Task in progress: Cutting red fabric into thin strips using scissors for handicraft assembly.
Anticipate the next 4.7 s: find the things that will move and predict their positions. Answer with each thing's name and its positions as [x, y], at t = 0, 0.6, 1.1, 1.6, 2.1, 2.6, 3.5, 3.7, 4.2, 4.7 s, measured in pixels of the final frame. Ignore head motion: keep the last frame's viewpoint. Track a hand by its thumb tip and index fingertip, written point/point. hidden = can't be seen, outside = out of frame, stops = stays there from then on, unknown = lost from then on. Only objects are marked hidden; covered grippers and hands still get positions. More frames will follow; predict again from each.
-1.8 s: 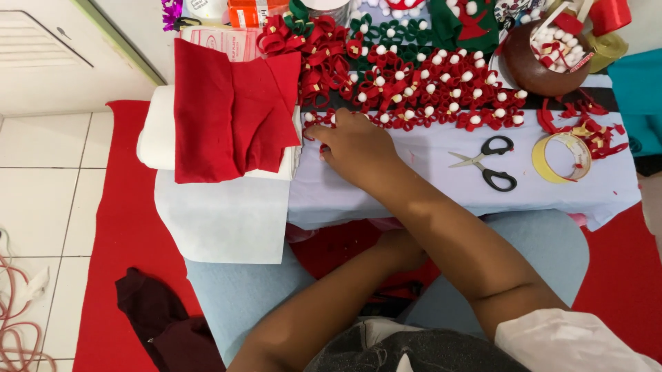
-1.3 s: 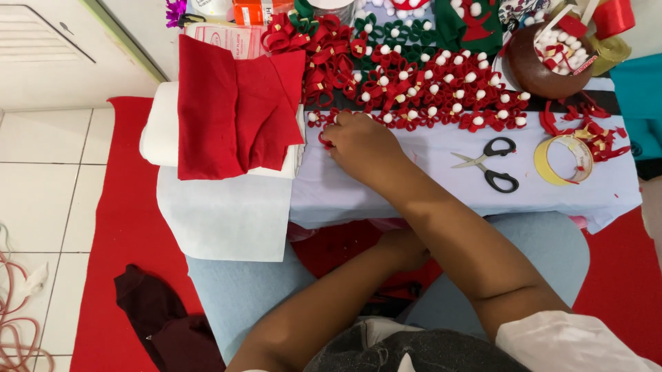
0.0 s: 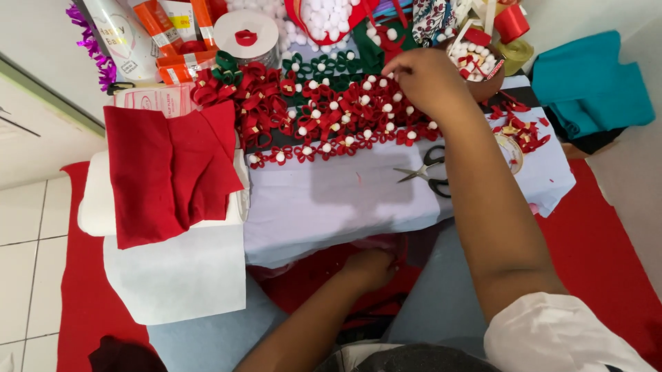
pair of red felt flowers with white pompoms: [267, 158] [267, 158] [267, 158] [257, 158] [261, 156] [358, 110] hidden hidden hidden hidden
red felt flower with white pompom: hidden hidden hidden hidden hidden hidden [374, 132] [371, 126] [307, 125] [319, 113]
right hand: [401, 76]/[387, 76] [363, 90]/[361, 88] [311, 130]/[301, 125] [275, 149]/[255, 155] [268, 153]/[266, 160] [361, 118]/[350, 113] [370, 144]/[369, 133] [365, 136]/[364, 125] [314, 134]/[312, 122] [330, 123]/[318, 123]

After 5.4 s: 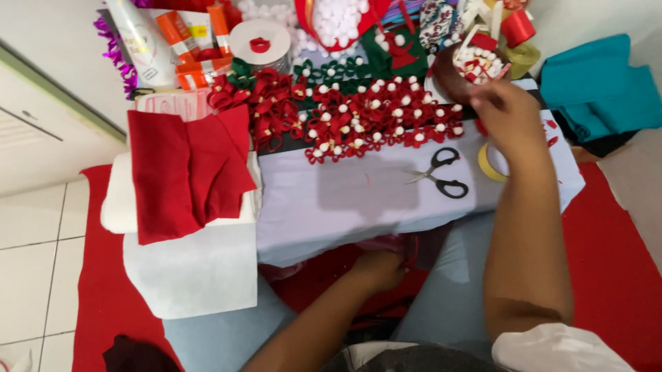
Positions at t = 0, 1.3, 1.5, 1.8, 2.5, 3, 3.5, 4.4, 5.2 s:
black-handled scissors: [435, 174] [450, 181] [448, 175] [433, 174] [425, 172] [422, 173] [418, 173] [421, 173] [424, 172]
left hand: [402, 272]/[398, 269] [352, 183]/[353, 168] [349, 179]/[353, 172] [346, 182]/[348, 168] [348, 179]/[356, 172] [355, 184]/[361, 175] [356, 186]/[363, 178] [363, 189]/[362, 178] [365, 190]/[364, 184]
right hand: [479, 107]/[470, 98] [432, 192]/[443, 177] [439, 189]/[432, 176] [419, 196]/[408, 177] [410, 199]/[404, 188] [405, 198]/[403, 187] [401, 197]/[399, 185] [405, 199]/[403, 187] [407, 198]/[405, 188]

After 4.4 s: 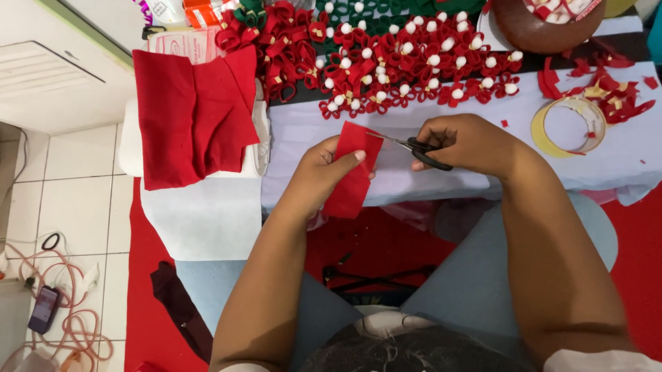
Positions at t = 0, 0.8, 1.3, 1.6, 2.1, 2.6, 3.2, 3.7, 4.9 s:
black-handled scissors: [414, 148] [413, 149] [411, 152] [402, 151] [402, 152] [400, 155] [397, 155] [414, 155] [406, 157]
left hand: [363, 157]/[367, 143] [366, 158]/[369, 150] [368, 162]/[373, 154] [371, 167]/[375, 162] [367, 166]/[373, 158] [368, 171]/[373, 162] [368, 172]/[372, 165] [358, 155]/[362, 151] [362, 158]/[366, 155]
right hand: [418, 169]/[420, 155] [420, 169]/[420, 157] [416, 171]/[416, 158] [409, 172]/[410, 156] [410, 172]/[411, 161] [404, 177]/[408, 163] [403, 175]/[409, 166] [418, 176]/[420, 161] [411, 177]/[414, 165]

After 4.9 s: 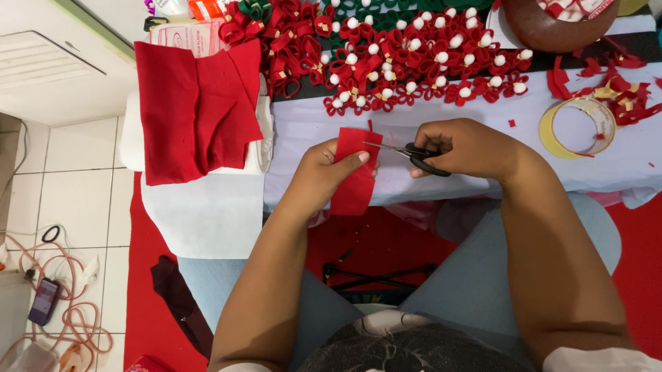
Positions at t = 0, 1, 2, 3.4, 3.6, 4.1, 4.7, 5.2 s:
black-handled scissors: [410, 154] [403, 152] [395, 152] [392, 152] [392, 152] [419, 109] [368, 126] [402, 107]
wide red fabric strip: [355, 172] [356, 172] [357, 176] [359, 178] [360, 179] [336, 165] [324, 156] [301, 149]
left hand: [365, 155]/[370, 152] [368, 156]/[372, 153] [368, 161]/[372, 157] [366, 152]/[371, 172] [366, 152]/[371, 173] [339, 140]/[350, 141] [302, 124]/[291, 81] [321, 127]/[312, 92]
right hand: [415, 175]/[418, 162] [412, 173]/[412, 158] [405, 173]/[406, 159] [401, 173]/[404, 163] [404, 172]/[407, 162] [419, 137]/[421, 113] [374, 150]/[380, 115] [387, 134]/[408, 96]

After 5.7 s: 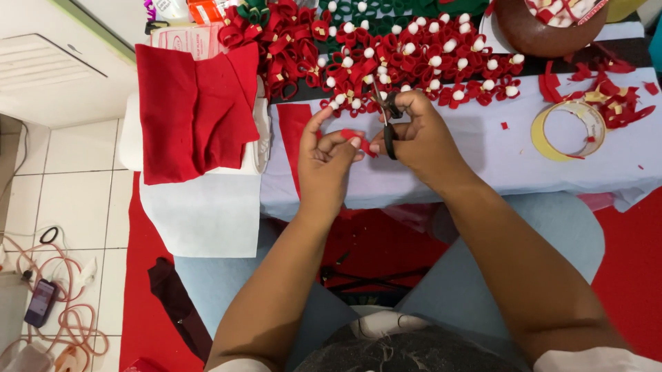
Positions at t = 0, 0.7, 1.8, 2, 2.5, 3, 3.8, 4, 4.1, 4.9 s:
black-handled scissors: [387, 116] [389, 117] [388, 126] [392, 119] [394, 115] [393, 123] [392, 118] [399, 115] [398, 114] [380, 169]
small narrow red fabric strip: [358, 142] [360, 140] [379, 156] [378, 158] [370, 163] [367, 151] [375, 149] [380, 161] [379, 158] [357, 140]
left hand: [356, 140]/[327, 107] [345, 142]/[341, 113] [378, 164]/[373, 129] [378, 170]/[379, 135] [372, 160]/[369, 128] [360, 141]/[353, 128] [372, 154]/[369, 135] [378, 162]/[375, 138] [375, 160]/[373, 143] [358, 144]/[352, 126]
right hand: [372, 145]/[391, 104] [378, 144]/[396, 103] [386, 152]/[389, 115] [390, 144]/[397, 109] [386, 138]/[400, 104] [383, 157]/[393, 117] [382, 142]/[398, 107] [385, 141]/[402, 105] [384, 138]/[405, 103] [375, 184]/[383, 187]

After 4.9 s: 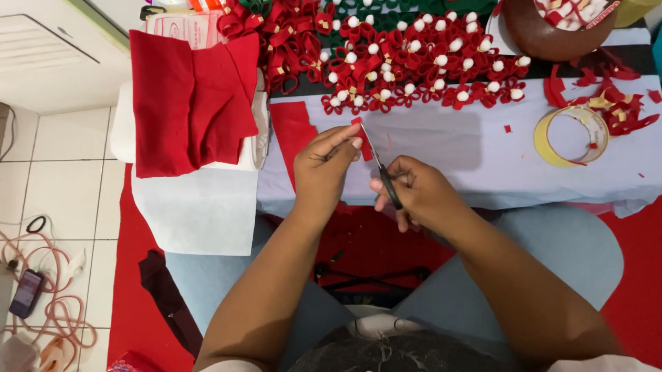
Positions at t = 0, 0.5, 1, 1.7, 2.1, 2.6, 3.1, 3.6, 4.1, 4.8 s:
black-handled scissors: [382, 169] [379, 165] [380, 165] [406, 153] [414, 138] [402, 119] [397, 122] [390, 128] [413, 142] [362, 174]
small narrow red fabric strip: [362, 138] [365, 141] [367, 142] [365, 142] [367, 148] [366, 156] [368, 144] [364, 139] [356, 137] [326, 127]
left hand: [361, 143]/[356, 124] [363, 144]/[357, 125] [364, 144]/[359, 127] [362, 145]/[347, 112] [365, 150]/[350, 111] [368, 163]/[369, 121] [366, 150]/[363, 119] [366, 151]/[368, 130] [360, 152]/[350, 114] [332, 142]/[313, 104]
right hand: [377, 184]/[385, 187] [373, 176]/[381, 184] [374, 176]/[382, 185] [399, 165]/[408, 171] [411, 162]/[418, 152] [384, 152]/[404, 116] [383, 152]/[404, 119] [374, 155]/[392, 128] [412, 161]/[407, 154] [357, 188]/[364, 191]

